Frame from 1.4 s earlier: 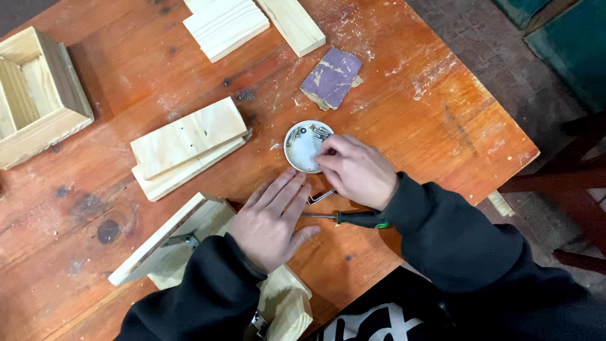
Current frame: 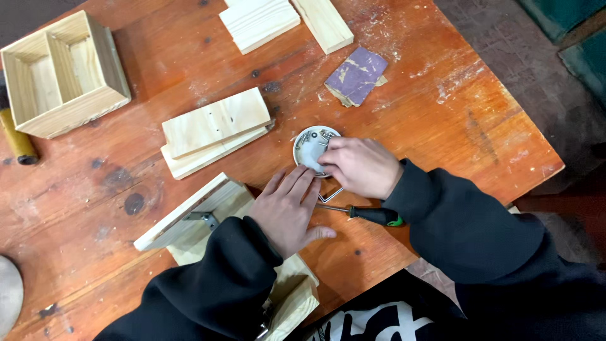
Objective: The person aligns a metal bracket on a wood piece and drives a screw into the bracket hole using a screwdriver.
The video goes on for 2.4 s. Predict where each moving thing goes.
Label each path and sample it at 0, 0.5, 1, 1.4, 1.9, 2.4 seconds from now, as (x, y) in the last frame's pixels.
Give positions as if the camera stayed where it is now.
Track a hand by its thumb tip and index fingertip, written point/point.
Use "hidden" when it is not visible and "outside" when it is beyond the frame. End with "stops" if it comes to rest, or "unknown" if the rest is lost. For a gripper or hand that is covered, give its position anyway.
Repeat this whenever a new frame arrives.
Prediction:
L-shaped metal bracket: (329, 197) (329, 197) (329, 197) (313, 204) (231, 289) (146, 279)
small metal screw: hidden hidden hidden hidden (260, 229) (281, 176)
left hand: (334, 236)/(318, 181) (312, 228)/(305, 190) (294, 203)/(306, 190) (298, 197)/(304, 197) (182, 340)/(213, 298) (140, 299)/(142, 310)
right hand: (326, 168)/(326, 169) (317, 160)/(314, 157) (327, 208)/(326, 205) (321, 220)/(323, 218) (268, 252)/(269, 251) (288, 185)/(285, 190)

